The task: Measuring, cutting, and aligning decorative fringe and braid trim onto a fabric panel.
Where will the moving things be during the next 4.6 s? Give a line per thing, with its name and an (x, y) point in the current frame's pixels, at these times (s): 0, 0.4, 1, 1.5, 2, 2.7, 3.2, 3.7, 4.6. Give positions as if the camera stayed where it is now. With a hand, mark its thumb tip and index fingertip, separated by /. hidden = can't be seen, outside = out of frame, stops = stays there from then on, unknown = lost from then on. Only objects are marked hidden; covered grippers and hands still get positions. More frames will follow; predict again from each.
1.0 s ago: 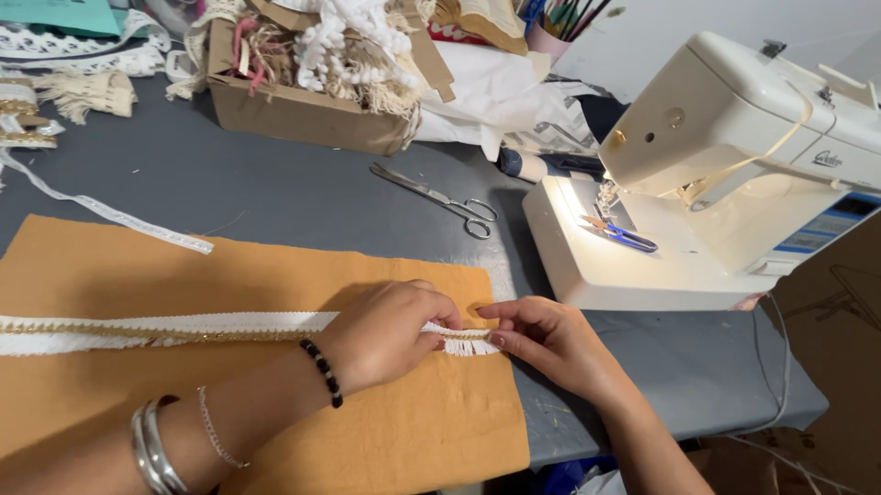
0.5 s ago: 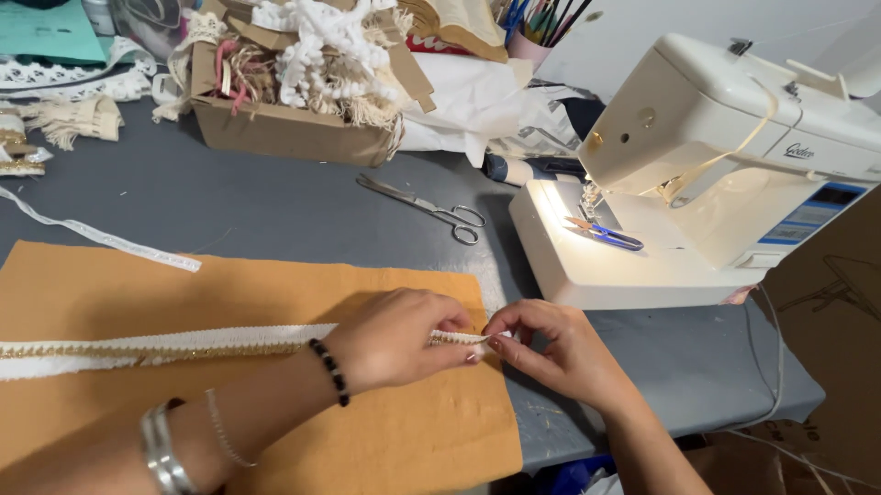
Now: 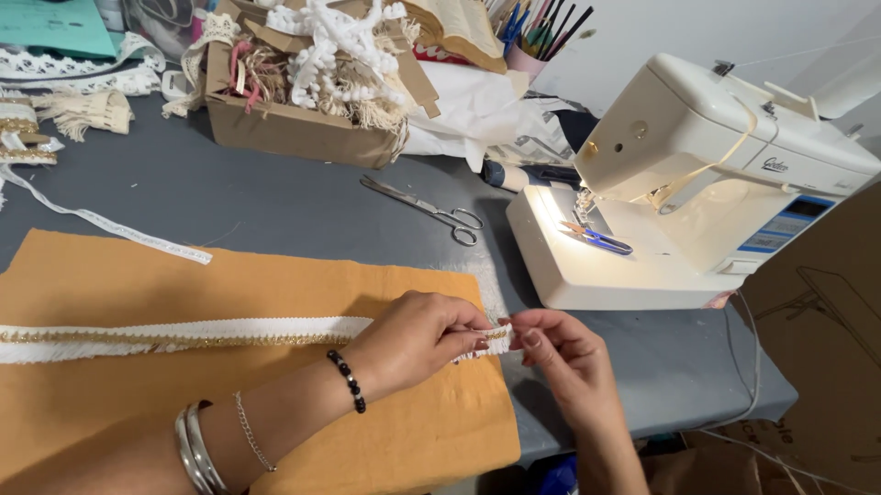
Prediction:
left hand: (484, 339)/(487, 342) (490, 345)/(502, 338) (493, 340)/(503, 348) (489, 344)/(503, 349) (498, 351)/(504, 350) (495, 348)/(490, 348) (473, 337)/(482, 347) (469, 338)/(466, 349) (438, 359)/(448, 352)
right hand: (527, 337)/(519, 323) (511, 353)/(522, 340) (505, 357)/(515, 354) (516, 357)/(523, 358) (532, 350)/(530, 347) (509, 353)/(505, 353) (523, 348)/(519, 346) (522, 350)/(518, 349) (510, 352)/(508, 346)

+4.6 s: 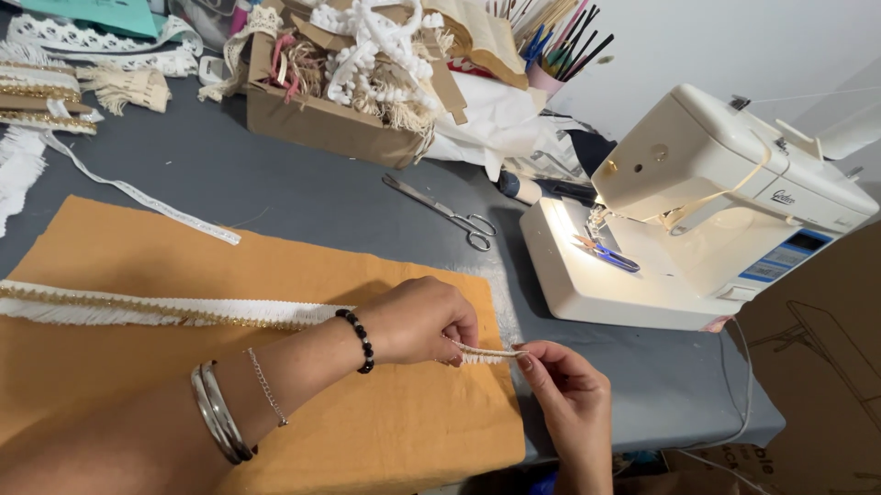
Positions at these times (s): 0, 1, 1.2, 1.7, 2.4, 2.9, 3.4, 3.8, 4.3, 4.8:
white fringe and gold braid trim: (262, 318) (266, 319) (265, 321) (264, 321) (263, 328) (264, 327) (265, 331) stops
left hand: (454, 361)/(464, 354) (488, 355)/(492, 367) (486, 358)/(491, 365) (488, 365)/(486, 364) (490, 348)/(491, 359) (508, 347)/(462, 355) (486, 364)/(486, 367) (489, 352)/(482, 366) (508, 383)/(485, 369) (503, 370)/(491, 376)
right hand: (524, 359)/(521, 353) (521, 367)/(521, 357) (519, 369)/(521, 361) (522, 370)/(534, 365) (554, 357)/(540, 342) (528, 366)/(523, 358) (537, 370)/(535, 362) stops

